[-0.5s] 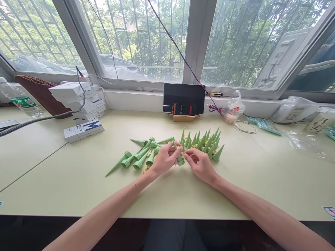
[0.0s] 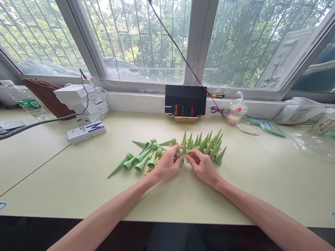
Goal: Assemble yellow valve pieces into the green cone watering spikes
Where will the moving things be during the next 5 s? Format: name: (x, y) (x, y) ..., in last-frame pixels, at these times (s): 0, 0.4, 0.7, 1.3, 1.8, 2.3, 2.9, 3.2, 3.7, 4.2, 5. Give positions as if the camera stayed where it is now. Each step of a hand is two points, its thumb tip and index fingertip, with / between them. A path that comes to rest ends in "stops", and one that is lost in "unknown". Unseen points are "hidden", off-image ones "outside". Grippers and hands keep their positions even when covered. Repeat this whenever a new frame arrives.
green cone watering spike: (180, 154) (181, 153) (184, 152) (186, 153) (189, 151) (190, 150) (190, 150) (192, 153) stops
green cone watering spike: hidden hidden (161, 153) (161, 153) (161, 153) (161, 153) (161, 153) (161, 153) (161, 153) (170, 156) (170, 155)
left hand: (184, 157)/(186, 150) (183, 157)/(184, 155) (184, 160)/(184, 158) (186, 159)/(185, 161) (186, 156)/(189, 157) (186, 156)/(190, 154) (185, 155)/(186, 157) (183, 153)/(184, 155) (164, 154)/(170, 151) (165, 158)/(170, 157) (166, 158)/(171, 157)
right hand: (187, 157)/(187, 157) (187, 159)/(195, 167) (181, 171)/(193, 180) (181, 172)/(189, 179) (182, 169)/(186, 176) (184, 167)/(186, 172) (186, 163)/(185, 167) (187, 162)/(187, 166) (182, 170)/(188, 177) stops

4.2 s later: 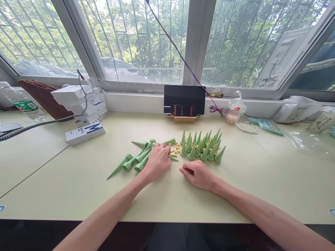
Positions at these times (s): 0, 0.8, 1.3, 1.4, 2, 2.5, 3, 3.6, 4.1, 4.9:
green cone watering spike: (170, 156) (170, 155) (169, 145) (170, 143) (170, 147) (170, 146) (175, 150) (182, 161) stops
left hand: (164, 158)/(170, 158) (166, 158)/(171, 157) (173, 145)/(175, 146) (174, 143)/(175, 145) (171, 138)/(177, 145) (170, 139)/(175, 145) (175, 145)/(178, 152) (189, 161)/(193, 161) (191, 170)/(196, 163) (174, 149)/(179, 147)
right hand: (182, 169)/(189, 177) (182, 169)/(188, 177) (183, 169)/(190, 176) (183, 169)/(190, 176) (183, 169)/(190, 174) (182, 168)/(190, 174) (182, 169)/(191, 174) (186, 166)/(191, 174) (191, 173)/(195, 179) (185, 170)/(188, 175)

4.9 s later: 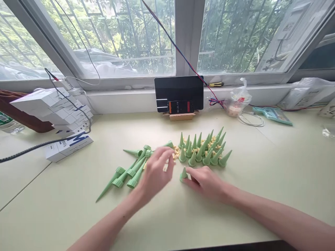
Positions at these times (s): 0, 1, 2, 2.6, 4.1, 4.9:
green cone watering spike: (184, 175) (181, 169) (180, 172) (177, 167) (162, 158) (188, 192)
left hand: (171, 158)/(178, 155) (176, 154)/(178, 157) (182, 169)/(182, 166) (177, 160)/(179, 163) (160, 152)/(163, 158) (187, 188)/(187, 194)
right hand: (187, 178)/(190, 183) (184, 175)/(189, 178) (181, 177)/(179, 172) (179, 177)/(178, 170) (182, 175)/(177, 174) (180, 179)/(175, 174)

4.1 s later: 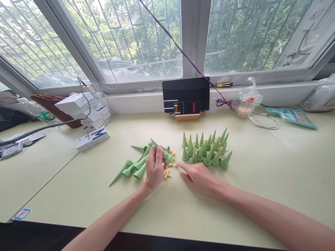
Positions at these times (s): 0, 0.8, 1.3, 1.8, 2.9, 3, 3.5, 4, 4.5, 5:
green cone watering spike: (164, 154) (185, 188) (185, 185) (186, 185) (179, 173) (178, 167) (174, 165) (173, 165) (173, 160) (175, 160)
yellow valve piece: hidden hidden hidden hidden (187, 158) (186, 155) (186, 160) (185, 163) (183, 165) (182, 165)
left hand: (162, 148)/(165, 155) (185, 184)/(185, 189) (185, 180)/(183, 186) (186, 180)/(182, 186) (181, 164)/(178, 172) (179, 161)/(178, 169) (174, 158)/(178, 163) (172, 157)/(176, 162) (173, 157)/(178, 158) (177, 158)/(180, 162)

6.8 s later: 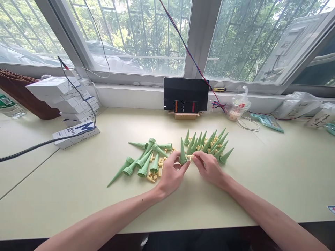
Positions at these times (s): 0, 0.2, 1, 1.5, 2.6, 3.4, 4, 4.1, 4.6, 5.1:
yellow valve piece: (189, 157) (190, 157) (189, 158) (189, 159) (190, 156) (188, 158) (186, 162) stops
left hand: (190, 161)/(188, 156) (190, 161)/(188, 156) (190, 162)/(190, 157) (190, 162)/(191, 157) (190, 160)/(185, 153) (188, 157)/(187, 156) (180, 152)/(183, 163) (180, 153)/(184, 163) (182, 154)/(188, 161) (183, 156)/(188, 154)
right hand: (194, 158)/(193, 161) (194, 159)/(193, 161) (194, 158)/(193, 162) (194, 160)/(194, 164) (193, 160)/(189, 151) (191, 161)/(185, 155) (188, 165)/(186, 162) (187, 166)/(187, 164) (187, 167)/(192, 172) (189, 165)/(189, 169)

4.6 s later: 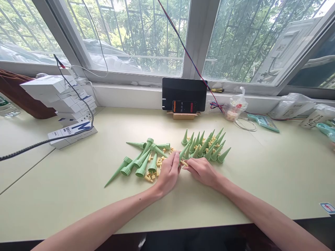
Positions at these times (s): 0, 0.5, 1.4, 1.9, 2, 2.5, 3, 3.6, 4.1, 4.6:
green cone watering spike: (182, 155) (182, 155) (187, 152) (183, 156) (182, 158) (183, 164) stops
yellow valve piece: (184, 163) (185, 162) (188, 159) (189, 157) stops
left hand: (180, 154)/(185, 161) (181, 156)/(186, 154) (185, 158)/(189, 152) (178, 150)/(183, 150) (180, 151)/(183, 151) (182, 154)/(182, 154) stops
right hand: (185, 167)/(190, 171) (187, 165)/(187, 169) (191, 155)/(193, 167) (191, 156)/(196, 166) (191, 158)/(196, 166) (191, 158)/(189, 167) (189, 158)/(187, 165) (189, 158)/(188, 165) (188, 158)/(183, 161) (188, 157)/(181, 152)

